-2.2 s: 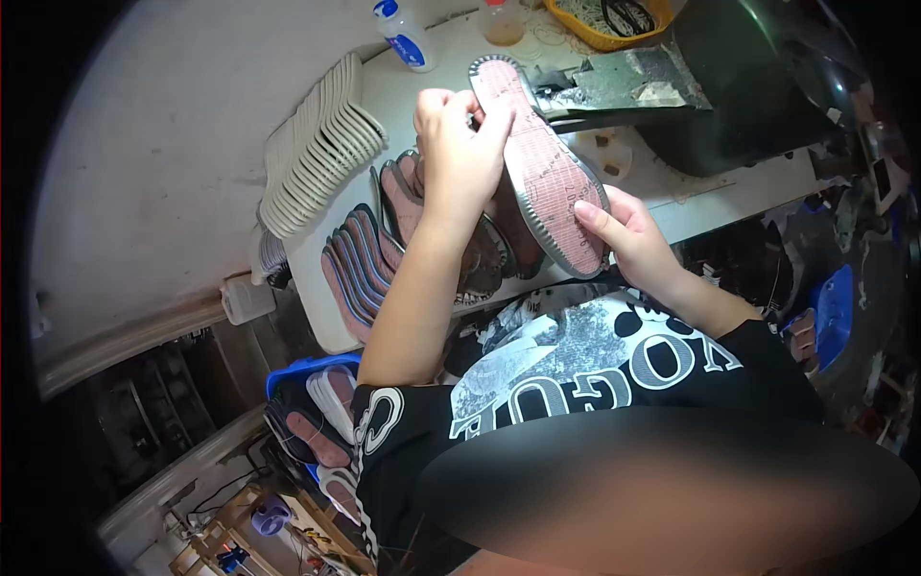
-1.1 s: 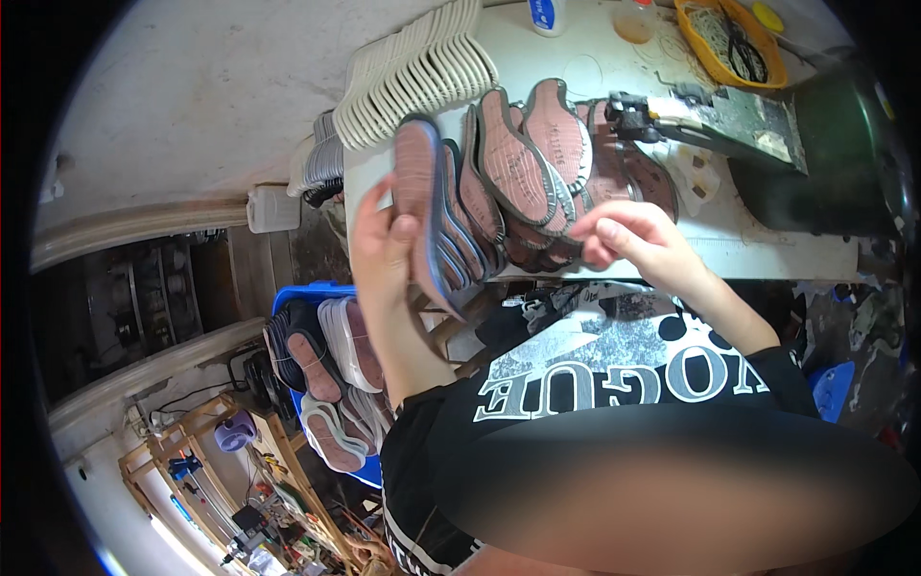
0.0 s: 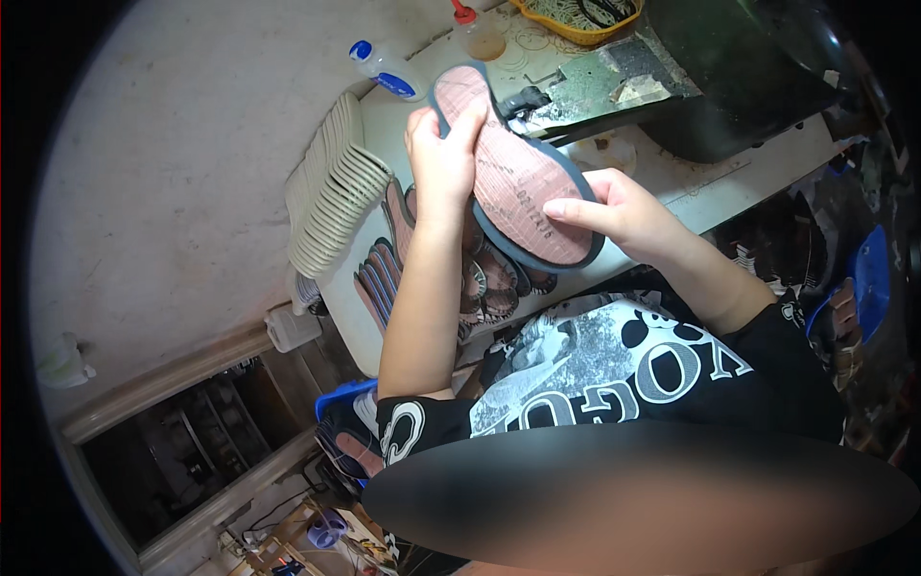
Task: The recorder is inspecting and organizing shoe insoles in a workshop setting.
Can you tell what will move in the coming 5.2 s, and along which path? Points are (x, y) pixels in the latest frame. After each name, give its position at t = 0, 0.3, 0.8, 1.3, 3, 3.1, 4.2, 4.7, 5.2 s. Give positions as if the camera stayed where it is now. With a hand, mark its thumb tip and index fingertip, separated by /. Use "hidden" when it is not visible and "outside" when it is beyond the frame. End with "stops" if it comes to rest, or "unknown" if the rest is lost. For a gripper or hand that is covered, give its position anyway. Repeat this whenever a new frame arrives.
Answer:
pink insole with dark trim: (515, 176) (518, 161) (484, 156) (467, 157) (498, 132) (500, 132) (532, 222) (541, 172) (430, 217)
left hand: (481, 103)/(461, 111) (479, 88)/(467, 109) (494, 149)/(487, 117) (482, 143)/(469, 133) (468, 102)/(436, 80) (475, 120)/(455, 75) (502, 145)/(486, 184) (496, 110)/(470, 154) (339, 219)/(357, 223)
right hand: (551, 209)/(531, 210) (557, 216)/(544, 229) (514, 174)/(496, 190) (521, 162)/(501, 180) (525, 182)/(508, 203) (518, 182)/(501, 203) (530, 157)/(524, 180) (590, 186)/(580, 206) (469, 227)/(474, 238)

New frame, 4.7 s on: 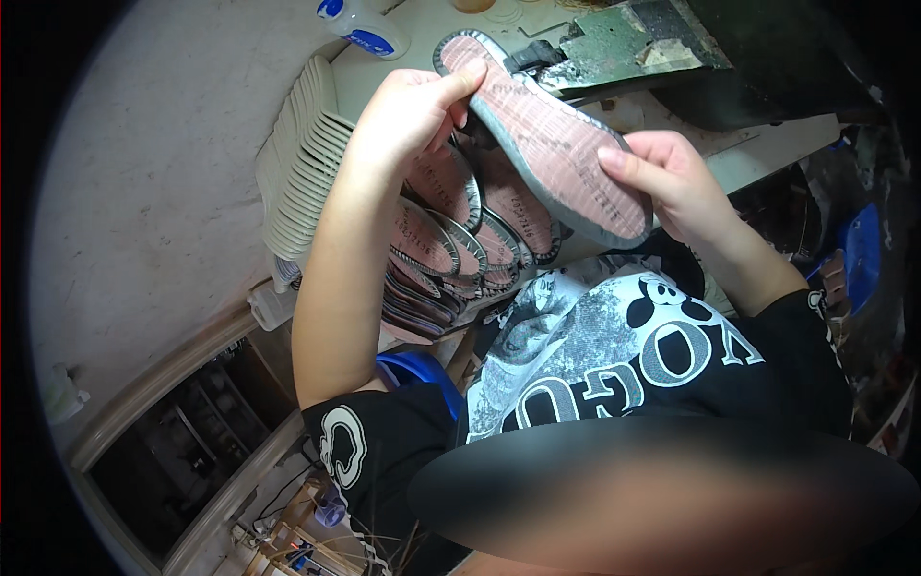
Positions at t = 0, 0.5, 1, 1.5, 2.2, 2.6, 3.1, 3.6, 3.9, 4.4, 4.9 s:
pink insole with dark trim: (547, 141) (425, 192) (422, 232) (457, 189) (464, 205) (465, 185) (550, 174) (555, 135) (506, 162) (416, 215) (428, 240)
pink insole with dark trim: hidden hidden (371, 301) (371, 301) (371, 301) (371, 301) (371, 301) (371, 301) (371, 301) (378, 300) (447, 251)
left hand: (490, 70)/(460, 120) (314, 203)/(335, 204) (381, 239)/(381, 214) (481, 217)/(461, 190) (472, 218)/(457, 188) (488, 169)/(477, 155) (461, 95)/(438, 106) (491, 44)/(454, 53) (406, 82)/(409, 84) (379, 278)/(358, 293) (431, 232)/(427, 190)
right hand: (603, 158)/(588, 177) (466, 206)/(470, 216) (465, 254)/(471, 225) (505, 190)/(515, 176) (505, 209)/(513, 188) (542, 186)/(543, 169) (588, 232)/(567, 225) (590, 145)/(567, 150) (532, 184)/(506, 177) (437, 224)/(413, 177) (522, 265)/(509, 259)

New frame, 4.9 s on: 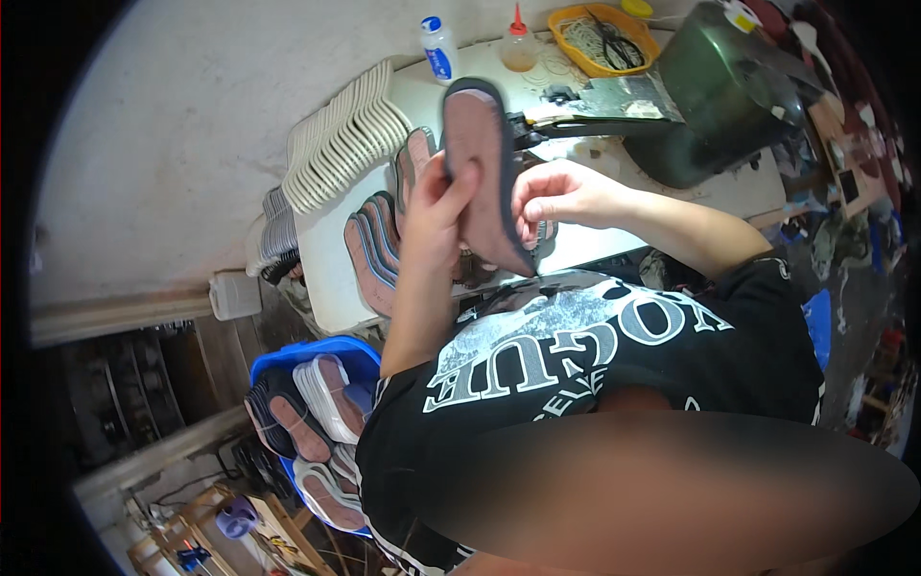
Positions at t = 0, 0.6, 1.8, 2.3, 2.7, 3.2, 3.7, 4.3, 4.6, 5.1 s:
pink insole with dark trim: (482, 176) (512, 151) (517, 119) (503, 116) (495, 123) (515, 172) (535, 158) (528, 115) (526, 105) (506, 121)
left hand: (463, 179)/(465, 158) (521, 129)/(502, 113) (517, 90)/(487, 65) (513, 128)/(502, 113) (511, 121)/(493, 121) (524, 121)/(504, 149) (522, 128)/(495, 145) (489, 93)/(456, 111) (519, 112)/(524, 82) (515, 127)/(494, 124)
right hand: (522, 216)/(510, 219) (519, 181)/(520, 189) (535, 145)/(519, 166) (540, 132)/(518, 149) (541, 117)/(520, 142) (533, 150)/(522, 160) (541, 149)/(535, 160) (537, 151)/(520, 173) (534, 138)/(515, 162) (546, 122)/(526, 147)

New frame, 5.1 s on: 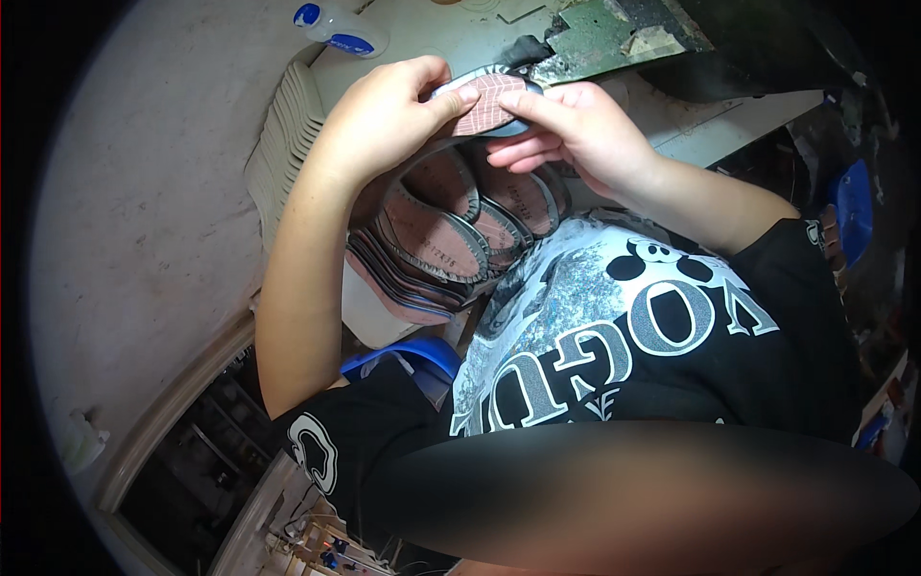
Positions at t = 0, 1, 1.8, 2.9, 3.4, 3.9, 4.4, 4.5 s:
pink insole with dark trim: (453, 118) (505, 128) (455, 179) (511, 149) (515, 140) (448, 138) (395, 216) (395, 216)
pink insole with dark trim: hidden hidden (361, 313) (361, 313) (361, 313) (361, 313) (387, 289) (372, 311)
left hand: (471, 102)/(444, 102) (438, 61)/(433, 108) (449, 158)/(454, 149) (506, 117)/(485, 106) (461, 78)/(445, 96) (346, 85)/(378, 99) (380, 264)/(360, 279) (362, 276)/(339, 278)
right hand: (510, 95)/(495, 126) (550, 129)/(535, 151) (518, 144)/(522, 127) (544, 132)/(554, 119) (574, 191)/(558, 192) (510, 155)/(490, 157) (491, 201)/(473, 176) (525, 202)/(511, 202)

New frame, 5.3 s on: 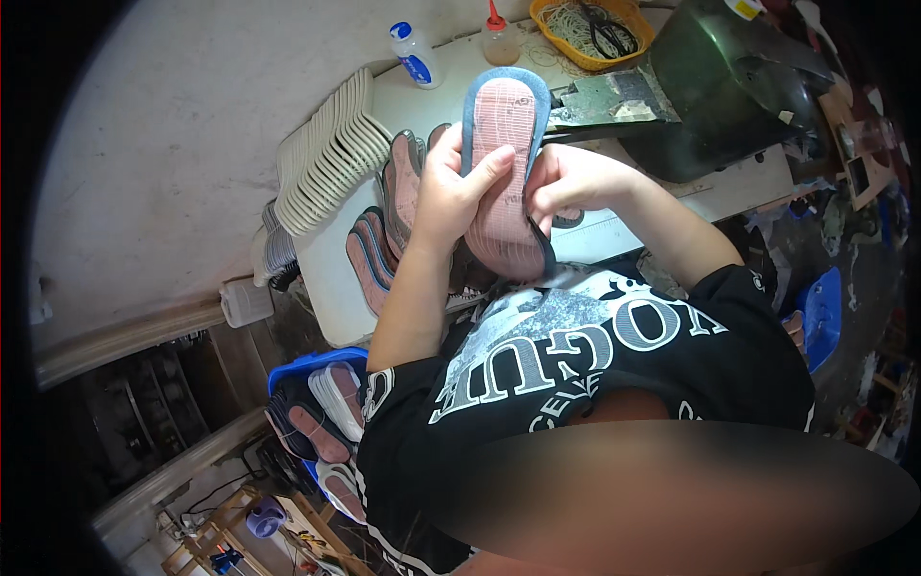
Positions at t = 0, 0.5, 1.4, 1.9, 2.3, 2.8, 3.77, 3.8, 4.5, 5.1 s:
pink insole with dark trim: (505, 176) (510, 161) (529, 140) (506, 129) (492, 119) (474, 138) (530, 163) (530, 160) (516, 114) (482, 155)
left hand: (510, 150)/(500, 129) (521, 151)/(498, 134) (507, 94)/(473, 102) (504, 126)/(500, 86) (491, 135)/(479, 106) (492, 137)/(466, 136) (502, 127)/(475, 147) (501, 125)/(474, 144) (508, 125)/(501, 95) (504, 137)/(480, 145)
right hand: (523, 209)/(521, 214) (519, 190)/(526, 202) (552, 198)/(539, 213) (525, 159)/(510, 176) (526, 152)/(503, 162) (530, 133)/(520, 159) (544, 234)/(541, 247) (546, 227)/(541, 241) (526, 139)/(509, 163) (535, 128)/(514, 151)

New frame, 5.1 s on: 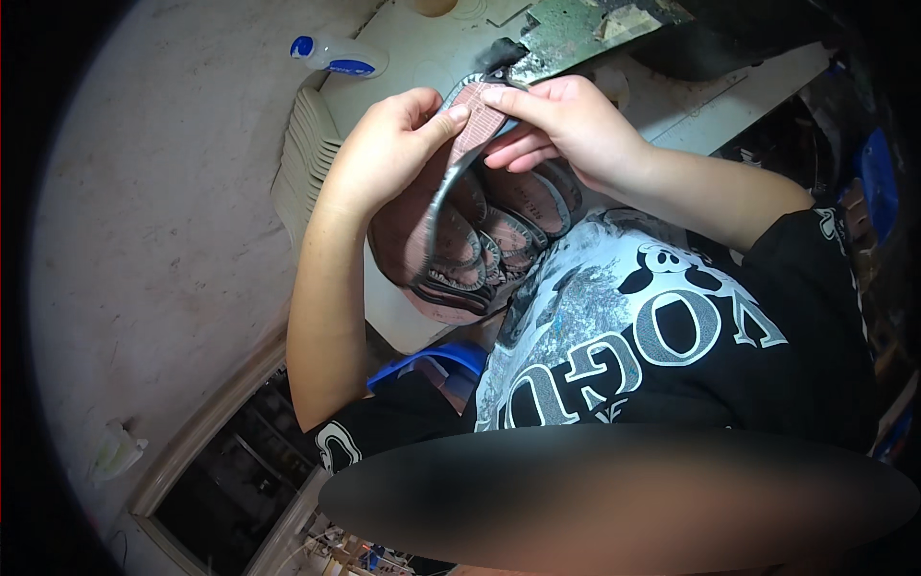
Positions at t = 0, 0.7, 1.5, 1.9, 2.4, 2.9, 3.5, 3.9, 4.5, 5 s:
pink insole with dark trim: (436, 173) (551, 160) (455, 276) (438, 261) (392, 273) stops
pink insole with dark trim: (404, 305) (404, 305) (404, 305) (404, 305) (420, 277) (485, 234) (481, 189) (443, 190) (482, 117) (463, 119)
left hand: (465, 113)/(444, 131) (483, 104)/(470, 157) (384, 186)/(443, 167) (372, 203)/(406, 181) (419, 267)/(405, 289) (486, 261)/(456, 199) (505, 201)/(483, 173) (407, 119)/(389, 109) (438, 49)/(412, 67) (422, 50)/(385, 59)
right hand: (493, 94)/(485, 125) (612, 176)/(604, 192) (547, 298)/(560, 257) (550, 302)/(499, 253) (486, 245)/(450, 199) (502, 249)/(471, 226) (537, 209)/(542, 219) (545, 228)/(539, 230) (546, 164)/(529, 170) (516, 156)/(502, 172)

